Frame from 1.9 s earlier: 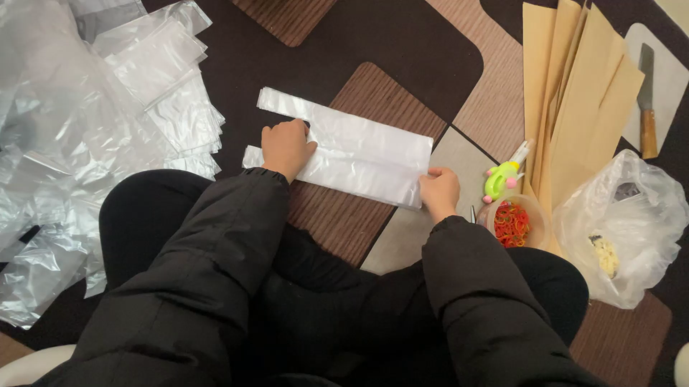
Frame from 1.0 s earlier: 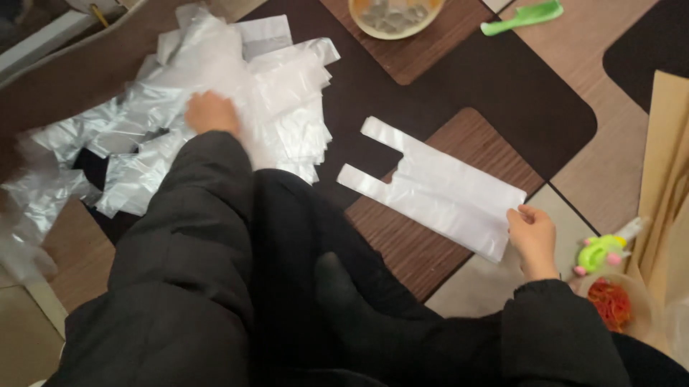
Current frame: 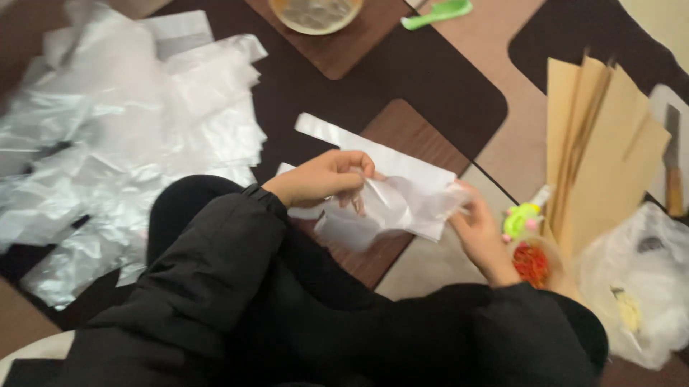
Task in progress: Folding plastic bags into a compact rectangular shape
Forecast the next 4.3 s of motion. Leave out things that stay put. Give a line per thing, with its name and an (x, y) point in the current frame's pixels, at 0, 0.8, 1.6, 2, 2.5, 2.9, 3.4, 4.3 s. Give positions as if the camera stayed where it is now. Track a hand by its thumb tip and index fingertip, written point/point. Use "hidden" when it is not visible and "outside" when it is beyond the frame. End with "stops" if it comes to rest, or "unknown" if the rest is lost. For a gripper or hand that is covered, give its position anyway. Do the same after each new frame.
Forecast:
translucent white plastic bag: (390, 210) (359, 193) (378, 193) (381, 180) stops
left hand: (363, 185)/(372, 179) (362, 169)/(381, 136) (321, 157)/(323, 143) (310, 137)/(292, 116) (335, 186)/(345, 154) (333, 188)/(343, 165) (330, 186)/(342, 162) (411, 204)/(420, 181)
right hand: (449, 209)/(457, 183) (422, 193)/(398, 208) (445, 187)/(447, 188) (448, 190)/(448, 191) (445, 206)/(465, 194) (441, 212)/(460, 196) (439, 216)/(448, 207) (452, 205)/(450, 192)

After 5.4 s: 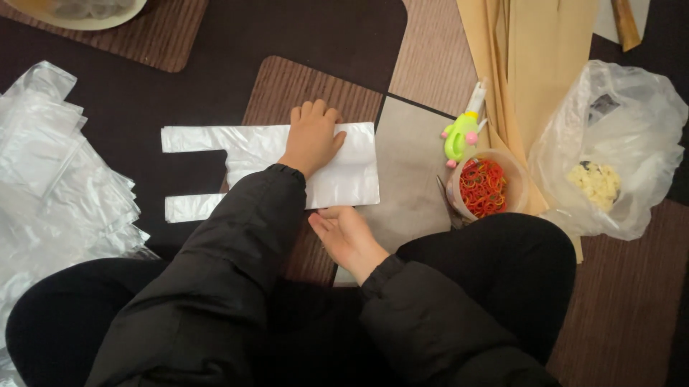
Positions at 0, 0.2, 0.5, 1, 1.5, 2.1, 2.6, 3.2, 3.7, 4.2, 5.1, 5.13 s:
left hand: (342, 137)/(335, 124) (343, 138)/(337, 127) (342, 135)/(335, 119) (358, 170)/(362, 146) (353, 172)/(347, 142) (212, 151)/(176, 133) (312, 172)/(305, 139) (367, 164)/(368, 136) (248, 154)/(226, 129) (201, 151)/(163, 137) (29, 219)/(6, 217) (22, 220)/(3, 215)
right hand: (317, 215)/(326, 207) (317, 213)/(326, 207) (356, 211)/(376, 202) (371, 147)/(376, 146) (370, 152)/(376, 154) (373, 152)/(379, 153) (377, 148)/(381, 150) (379, 153)/(376, 145) (380, 154)/(377, 148) (388, 145)/(382, 145) (408, 146)/(401, 140) (404, 149)/(396, 143)

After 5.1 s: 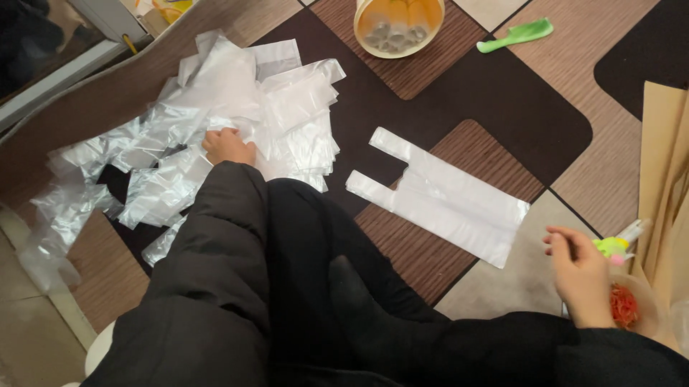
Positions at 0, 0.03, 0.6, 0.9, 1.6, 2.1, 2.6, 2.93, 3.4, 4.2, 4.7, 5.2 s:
translucent white plastic bag: (213, 145) (213, 145) (438, 232) (449, 242) (438, 216) (438, 212) (437, 206) (440, 205) (442, 206) (443, 207) stops
left hand: (248, 143)/(238, 135) (245, 141)/(237, 133) (444, 189)/(449, 189) (414, 177)/(432, 173) (394, 165)/(396, 154) (378, 189)/(378, 184) (370, 166)/(367, 163) (379, 160)/(383, 140) (393, 199)/(389, 180) (390, 198)/(391, 182) (385, 185)/(385, 168) (223, 126)/(209, 121)
right hand: (557, 237)/(549, 230) (552, 237)/(544, 230) (535, 229)/(533, 217) (526, 236)/(468, 236) (492, 235)/(504, 231) (500, 225)/(510, 222) (499, 218)/(503, 213) (495, 226)/(504, 225) (494, 237)/(517, 234) (506, 249)/(522, 237) (515, 240)/(523, 232) (515, 236)/(518, 231)

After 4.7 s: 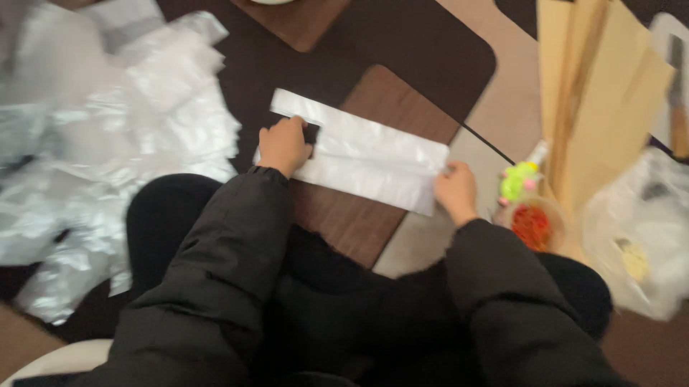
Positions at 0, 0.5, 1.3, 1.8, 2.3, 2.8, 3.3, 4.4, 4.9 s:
translucent white plastic bag: hidden (93, 124) (118, 121) (359, 160) (375, 172) (365, 185) (357, 157) stops
left hand: (306, 146)/(302, 128) (91, 113)/(70, 109) (115, 102)/(112, 102) (339, 141)/(355, 145) (359, 179)/(356, 187) (341, 164)/(347, 172) (258, 97)/(248, 84) (321, 158)/(310, 144) (313, 148)/(309, 134)
right hand: (444, 175)/(450, 166) (443, 171)/(446, 166) (494, 151)/(499, 140) (449, 149)/(414, 160) (470, 140)/(432, 154) (419, 171)/(418, 164) (421, 159)/(424, 155) (437, 171)/(443, 162) (425, 179)/(435, 175)

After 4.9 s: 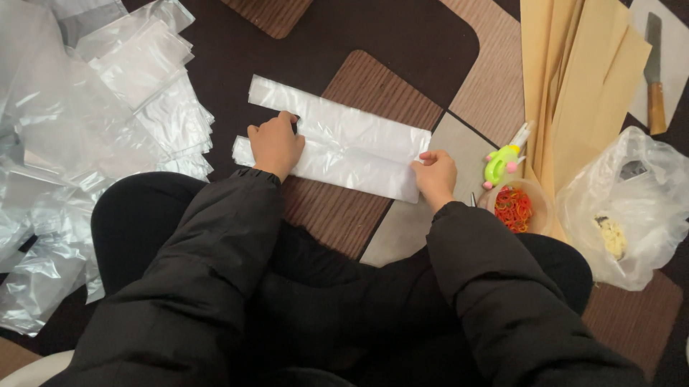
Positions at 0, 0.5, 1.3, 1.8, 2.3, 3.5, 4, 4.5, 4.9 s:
left hand: (297, 139)/(292, 124) (301, 133)/(296, 127) (302, 137)/(296, 127) (299, 137)/(298, 125) (295, 135)/(292, 123) (301, 147)/(298, 140) (307, 146)/(299, 132) (316, 137)/(303, 138) (317, 128)/(303, 136)
right hand: (412, 166)/(421, 162) (422, 165)/(426, 159) (413, 167)/(421, 161) (415, 164)/(424, 159) (428, 166)/(444, 160) (416, 165)/(433, 157) (408, 169)/(432, 151) (413, 165)/(434, 153) (412, 164)/(431, 153)

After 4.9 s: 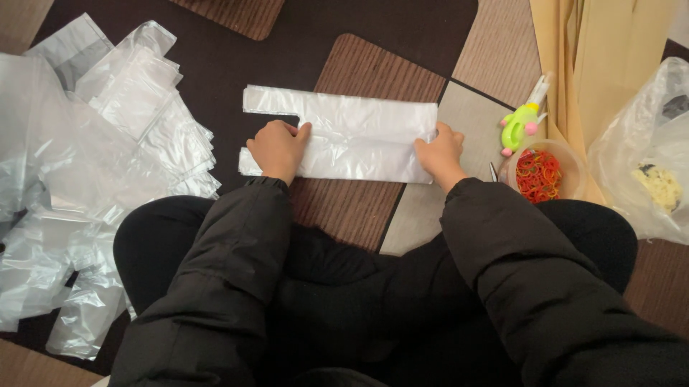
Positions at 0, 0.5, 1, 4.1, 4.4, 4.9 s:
translucent white plastic bag: (353, 137) (354, 137) (354, 136) (345, 149) stops
translucent white plastic bag: hidden hidden hidden (23, 224) (61, 204) (58, 193)
left hand: (308, 126)/(297, 137) (310, 126)/(297, 134) (310, 128)/(295, 133) (9, 209)/(8, 206) (80, 203)/(56, 222) (69, 158)/(57, 154)
right hand: (416, 145)/(435, 129) (425, 148)/(438, 133) (424, 146)/(436, 131) (444, 193)/(414, 202) (404, 176)/(399, 166) (392, 181)/(387, 166)

